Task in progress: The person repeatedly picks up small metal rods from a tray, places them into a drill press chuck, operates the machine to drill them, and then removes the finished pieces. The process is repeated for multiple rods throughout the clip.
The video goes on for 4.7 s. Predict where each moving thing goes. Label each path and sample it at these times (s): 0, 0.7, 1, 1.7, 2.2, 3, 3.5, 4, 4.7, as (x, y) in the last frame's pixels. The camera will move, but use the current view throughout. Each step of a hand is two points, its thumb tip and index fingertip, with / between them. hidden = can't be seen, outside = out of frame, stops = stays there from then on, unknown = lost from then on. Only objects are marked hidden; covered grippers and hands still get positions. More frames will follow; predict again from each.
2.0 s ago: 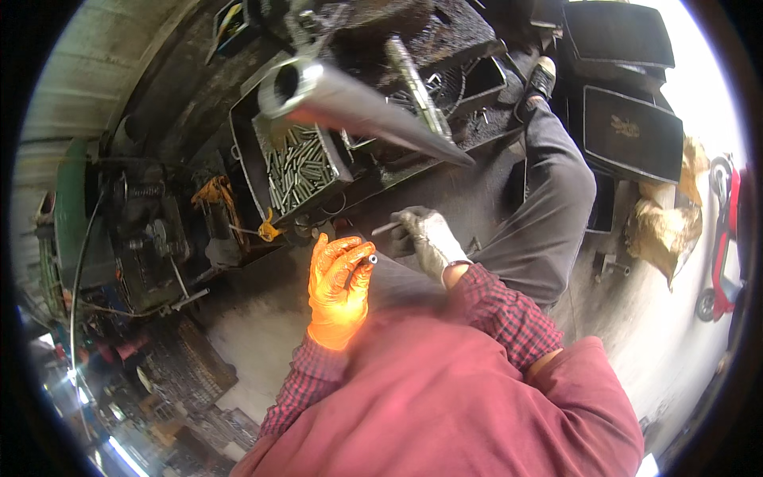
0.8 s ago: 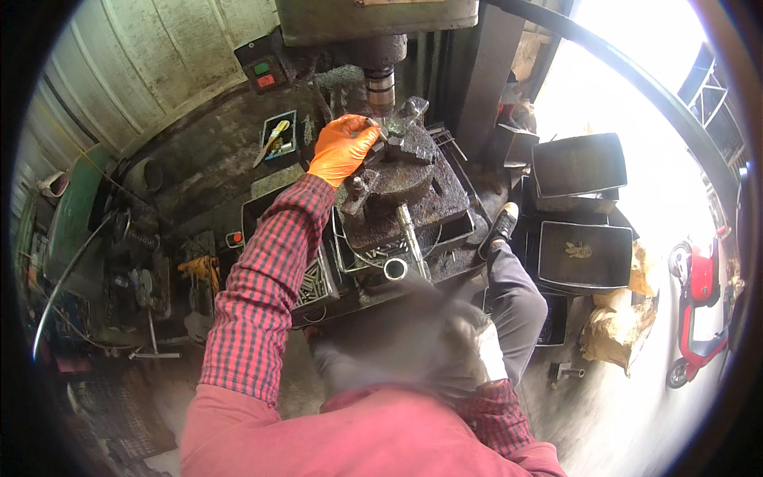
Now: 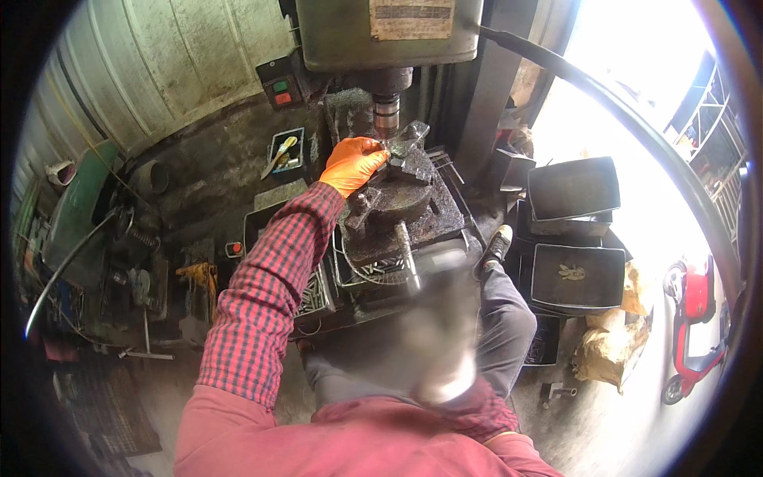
small oil brush: (279, 155) (279, 155) (279, 155) (279, 155) (279, 155) (279, 155) (278, 158) (274, 173) (336, 151)
left hand: (388, 156)/(381, 154) (393, 160)/(388, 156) (395, 160)/(388, 153) (394, 161)/(389, 155) (396, 162)/(387, 155) (279, 154)/(256, 140) (268, 158)/(266, 161) (259, 175)/(256, 177) (312, 164)/(318, 160)
right hand: (407, 301)/(448, 244) (456, 335)/(458, 307) (397, 300)/(403, 284) (336, 340)/(333, 323) (477, 243)/(483, 224) (479, 253)/(491, 259) (482, 254)/(495, 269) (480, 253)/(492, 258) (480, 253)/(489, 257)

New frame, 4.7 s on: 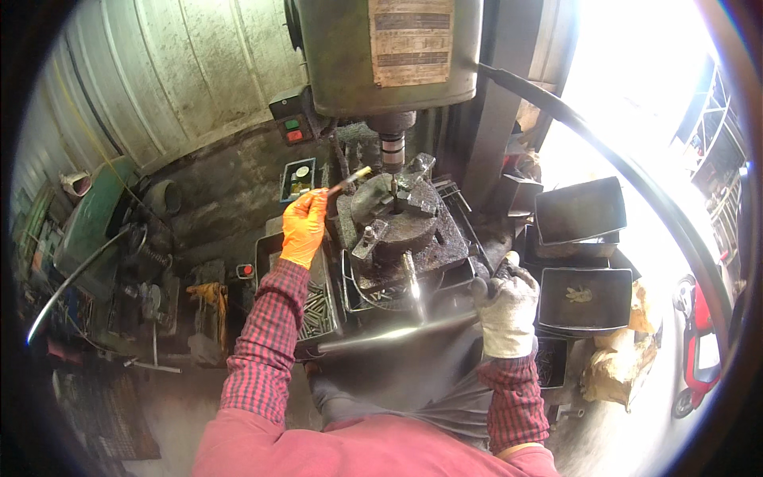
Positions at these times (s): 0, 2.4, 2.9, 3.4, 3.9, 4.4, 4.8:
small oil brush: (346, 182) (291, 186) stops
long drill press feed lever: (632, 176) hidden (612, 206) (597, 227) (596, 226) (589, 242) (601, 239)
left hand: (323, 195)/(328, 191) (289, 331)/(285, 328) (305, 320)/(295, 310) (329, 362)/(311, 341) (326, 361)/(305, 338) stops

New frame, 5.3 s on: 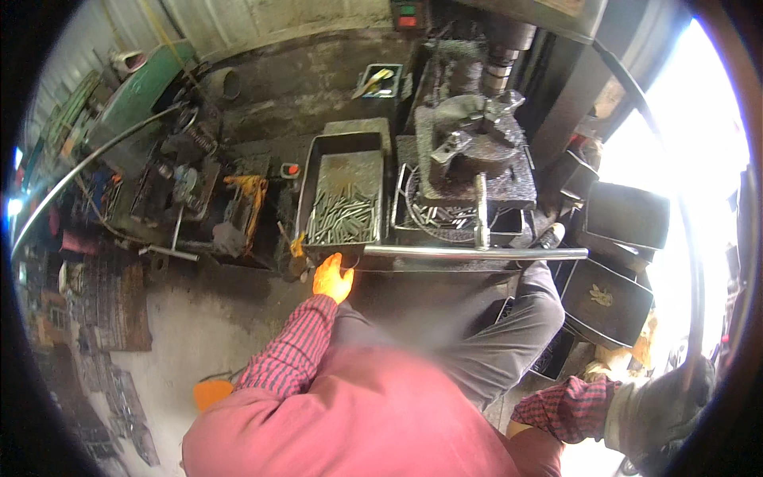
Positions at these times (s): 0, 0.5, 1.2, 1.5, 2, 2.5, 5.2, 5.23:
long drill press feed lever: (681, 204) (686, 195) (701, 212) (709, 222) (710, 221) (712, 229) (720, 173) (717, 174)
yellow air blow gun: (296, 244) (291, 243) (419, 136) (406, 118) (407, 112) (422, 96) (303, 256) (303, 256)
left hand: (349, 270)/(335, 255) (306, 244)/(286, 240) (407, 146)/(397, 134) (395, 131)/(382, 120) (385, 111)/(379, 101) (401, 99)/(393, 88) (312, 213)/(286, 189) (325, 213)/(303, 184)

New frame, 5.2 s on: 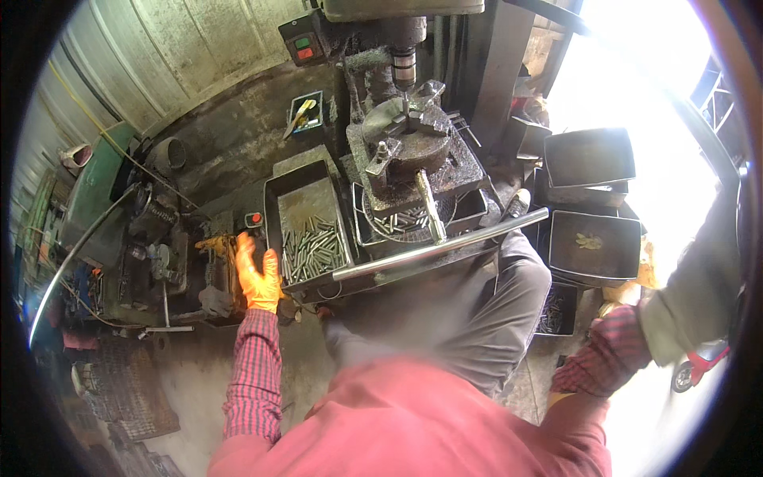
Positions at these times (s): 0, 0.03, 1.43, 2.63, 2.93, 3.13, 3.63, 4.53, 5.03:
small metal rod: (405, 107) (405, 107) (406, 105) (370, 90) (394, 101) (399, 108) (406, 107) stops
steel T-handle chuck key: (442, 246) (442, 246) (442, 250) (441, 248) (441, 248) (441, 248) (441, 247) (432, 177) (440, 247)
left hand: (279, 256)/(250, 241) (290, 252)/(263, 232) (407, 117)/(401, 116) (380, 100)/(380, 94) (390, 106)/(391, 103) (396, 112)/(397, 112) (407, 119)/(403, 118) (405, 119)/(403, 117) (407, 122)/(404, 103)
right hand: (682, 182)/(699, 172) (665, 177)/(681, 165) (350, 293)/(362, 231) (481, 309)/(480, 279) (479, 320)/(479, 289) (475, 316)/(474, 284) (410, 254)/(423, 244) (392, 291)/(388, 217) (505, 200)/(517, 209)

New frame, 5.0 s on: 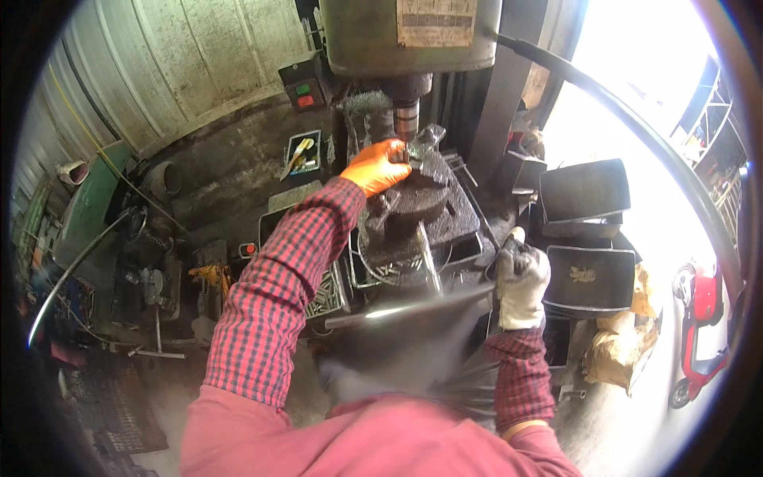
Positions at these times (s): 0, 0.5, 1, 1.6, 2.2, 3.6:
steel T-handle chuck key: (436, 301) (452, 296) (449, 300) (440, 302) stops
small oil brush: (296, 156) (296, 156) (296, 156) (295, 162) (345, 168) (295, 155)
left hand: (406, 170)/(403, 148) (252, 330)/(236, 322) (301, 220)/(276, 208) (284, 161)/(282, 158) (307, 182)/(312, 173) (284, 240)/(270, 230)
right hand: (502, 251)/(513, 259) (512, 250)/(523, 262) (512, 252)/(523, 265) (505, 256)/(519, 270) (498, 254)/(512, 272) (601, 247)/(601, 222)

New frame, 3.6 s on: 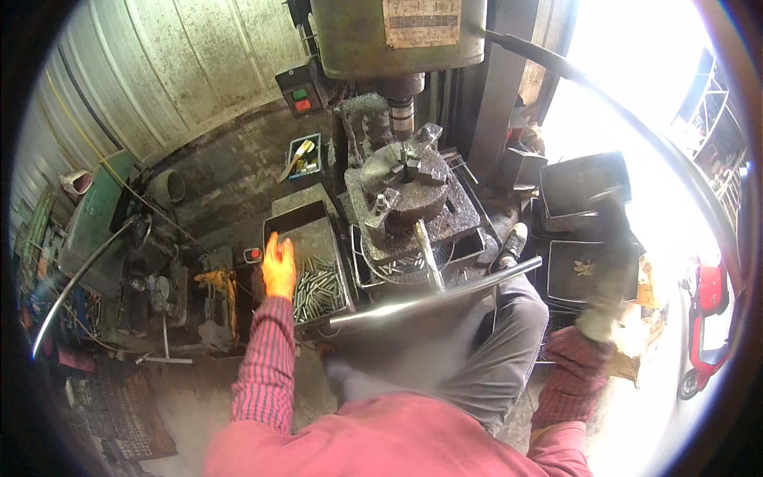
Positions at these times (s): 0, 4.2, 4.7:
long drill press feed lever: (644, 125) (636, 169) (625, 165)
left hand: (288, 242)/(273, 234) (329, 247)/(319, 234) (329, 247)/(318, 233)
right hand: (600, 236)/(598, 211) (704, 353)/(697, 380) (690, 352)/(681, 385)

